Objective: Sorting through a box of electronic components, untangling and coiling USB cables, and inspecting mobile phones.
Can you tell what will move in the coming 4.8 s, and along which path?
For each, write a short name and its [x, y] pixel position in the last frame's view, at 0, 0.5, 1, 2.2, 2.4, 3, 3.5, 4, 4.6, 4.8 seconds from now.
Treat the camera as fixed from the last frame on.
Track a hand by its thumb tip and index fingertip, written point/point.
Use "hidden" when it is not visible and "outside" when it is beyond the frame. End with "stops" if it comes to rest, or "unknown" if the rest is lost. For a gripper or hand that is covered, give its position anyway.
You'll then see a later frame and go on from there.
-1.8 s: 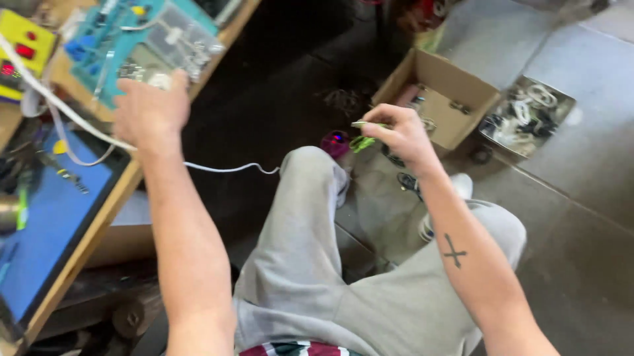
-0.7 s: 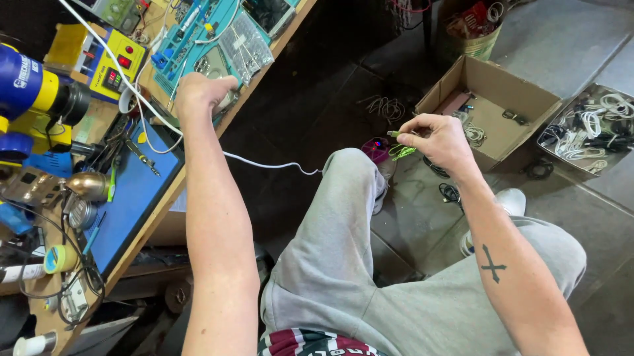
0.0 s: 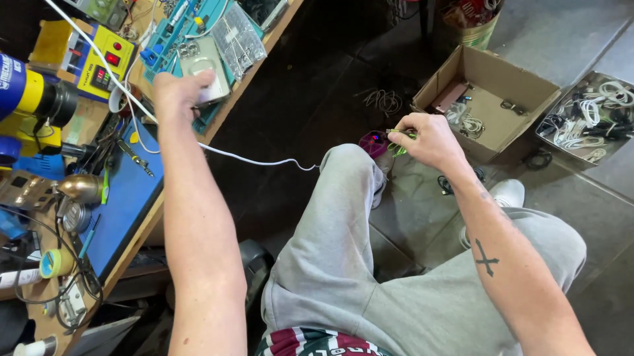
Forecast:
smartphone in clear case: [203, 69] [319, 138] [319, 131] [297, 142] [305, 138] [311, 136] [312, 137] [312, 136] [310, 139] [303, 144]
neon green USB cable: [399, 145] [388, 140] [384, 136] [381, 157] [379, 158] [380, 157] [382, 156] [380, 159] [391, 139] [388, 144]
thin rubber band: hidden hidden hidden hidden [406, 131] [412, 118] [413, 117] hidden hidden hidden
left hand: [211, 74]/[189, 82] [330, 153]/[327, 147] [326, 142]/[324, 137] [308, 157]/[305, 146] [316, 153]/[311, 141] [321, 154]/[314, 140] [322, 154]/[314, 141] [323, 154]/[315, 140] [320, 156]/[308, 145] [315, 159]/[301, 149]
right hand: [391, 138]/[394, 135] [368, 155]/[365, 168] [357, 159]/[359, 168] [415, 112]/[406, 119] [406, 112]/[399, 119] [419, 105]/[409, 108] [420, 104]/[410, 106] [414, 112]/[407, 103] [344, 169]/[348, 180] [342, 174]/[348, 185]

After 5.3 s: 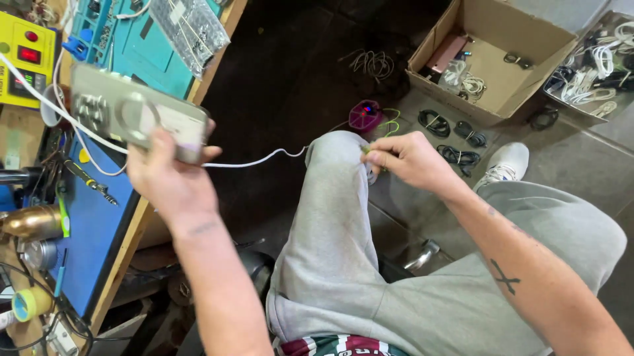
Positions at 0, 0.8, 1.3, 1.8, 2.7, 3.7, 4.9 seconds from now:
smartphone in clear case: [139, 112] [150, 73] stops
opened phone with yellow battery: hidden hidden hidden outside [301, 141] [301, 142] [294, 140]
neon green USB cable: [389, 127] [383, 129] [385, 127] [386, 123] [384, 125] [377, 136] [380, 141]
left hand: [157, 127]/[142, 118] [151, 79]/[129, 121] unknown
right hand: [367, 154]/[363, 161] [381, 131]/[367, 129] [390, 123]/[381, 122] [388, 124]/[379, 124] [357, 156]/[366, 167] [364, 146]/[358, 147] [429, 113]/[432, 112]

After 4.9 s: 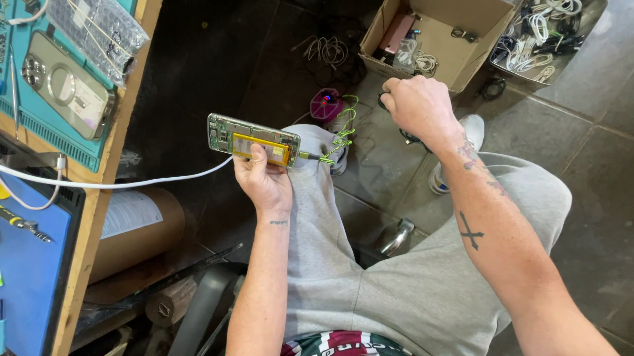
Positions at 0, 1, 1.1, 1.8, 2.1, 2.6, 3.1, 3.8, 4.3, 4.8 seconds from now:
opened phone with yellow battery: [254, 140] [257, 140] [262, 140] outside outside outside hidden hidden hidden hidden
neon green USB cable: [343, 131] [339, 145] [341, 131] [354, 119] [357, 137] [383, 103] [401, 91] [392, 110] [435, 39] [455, 84]
left hand: [253, 141]/[243, 137] [258, 140]/[247, 134] [265, 143]/[253, 137] outside outside [320, 45]/[324, 44] [336, 109]/[335, 114] [347, 100]/[354, 97] [383, 48]/[392, 51] [430, 72]/[434, 74]
right hand: [387, 97]/[391, 95] [340, 123]/[341, 124] [324, 152]/[321, 148] [337, 146]/[343, 156] [345, 133]/[349, 143] [407, 81]/[417, 96] [427, 95]/[440, 104] [428, 82]/[447, 90] [539, 1]/[529, 3] outside

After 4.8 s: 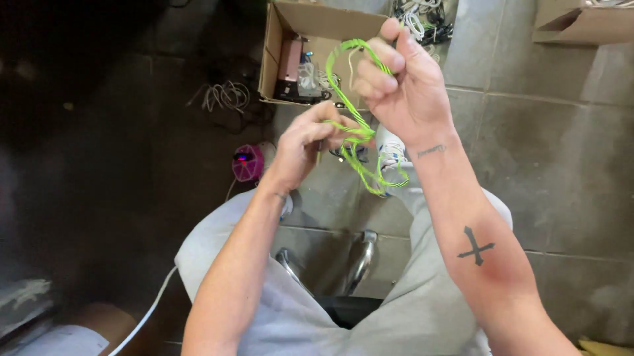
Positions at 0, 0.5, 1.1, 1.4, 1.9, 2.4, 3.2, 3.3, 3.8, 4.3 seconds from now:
neon green USB cable: [363, 131] [248, 79] [179, 81] [216, 93] hidden hidden hidden hidden hidden hidden
coiled white USB cable: [327, 80] [327, 80] [327, 80] [327, 80] [327, 80] [327, 80] [327, 80] [324, 76] [322, 75] [342, 55]
thin rubber band: [352, 67] [364, 65] [377, 63] [380, 64] [382, 47] [407, 59] [443, 75] [451, 82] [429, 81] hidden
left hand: [335, 133]/[339, 130] [238, 74]/[237, 87] [144, 64]/[141, 54] [130, 70]/[129, 50] [321, 139]/[327, 139] [335, 172]/[337, 159] [327, 106]/[327, 92] [321, 109]/[321, 104] [323, 100]/[330, 89] [337, 58]/[339, 37]
right hand: [402, 32]/[392, 32] [379, 54]/[375, 33] [365, 69]/[355, 53] [366, 69]/[357, 52] [365, 72]/[358, 57] [398, 90]/[392, 65] [430, 92]/[420, 81] [436, 94]/[422, 84] [419, 100]/[407, 89] [416, 69]/[402, 57]

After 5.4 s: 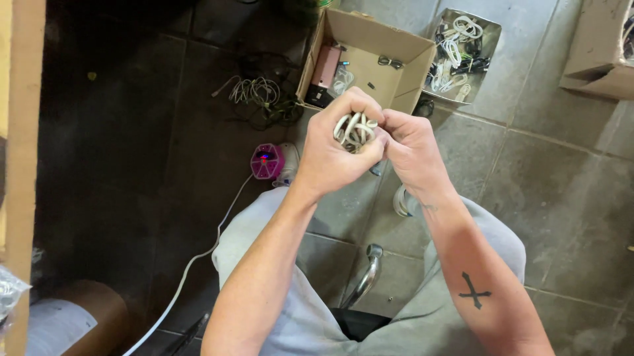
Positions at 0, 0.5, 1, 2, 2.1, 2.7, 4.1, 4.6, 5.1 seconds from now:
coiled white USB cable: [355, 131] [348, 135] [352, 136] [254, 90] stops
coiled beige USB cable: hidden hidden hidden [360, 101] [360, 101] [360, 101] [362, 89] [441, 130] [406, 145]
thin rubber band: hidden hidden hidden [401, 132] [409, 129] [473, 119] hidden [489, 122] [414, 111]
left hand: [381, 134]/[380, 118] [366, 110]/[366, 107] [372, 119]/[376, 118] [370, 135]/[372, 139] [379, 131]/[374, 138] [333, 60]/[337, 60] [351, 103]/[354, 103] [437, 146]/[433, 129] [407, 156]/[403, 144]
right hand: [369, 127]/[369, 134] [373, 130]/[373, 140] [383, 123]/[381, 133] [381, 131]/[380, 143] [385, 126]/[386, 140] [459, 112]/[444, 116] [451, 144]/[452, 150] [457, 118]/[453, 105] [421, 128]/[407, 142]

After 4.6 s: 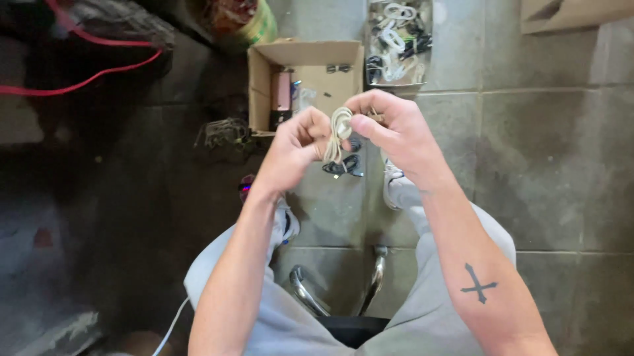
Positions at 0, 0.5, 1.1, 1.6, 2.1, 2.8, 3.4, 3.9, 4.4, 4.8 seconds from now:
coiled beige USB cable: [338, 134] [306, 158] [298, 149] [280, 117] [302, 118] [216, 133] [223, 129] stops
thin rubber band: [375, 115] [302, 126] [312, 112] [321, 101] [327, 123] [331, 113] hidden hidden hidden hidden
left hand: [345, 148]/[335, 135] [310, 168]/[303, 158] [286, 164]/[296, 145] [278, 141]/[271, 112] [301, 139]/[291, 117] [191, 135]/[195, 128] [289, 127]/[292, 130] [309, 121]/[293, 107] [338, 99]/[339, 80] [343, 90]/[334, 87]
right hand: [343, 121]/[337, 109] [310, 140]/[309, 154] [308, 124]/[303, 136] [303, 113]/[305, 109] [306, 123]/[307, 125] [318, 116]/[316, 122] [358, 123]/[365, 131] [386, 147]/[395, 147] [378, 147]/[382, 146] [382, 142]/[389, 148]

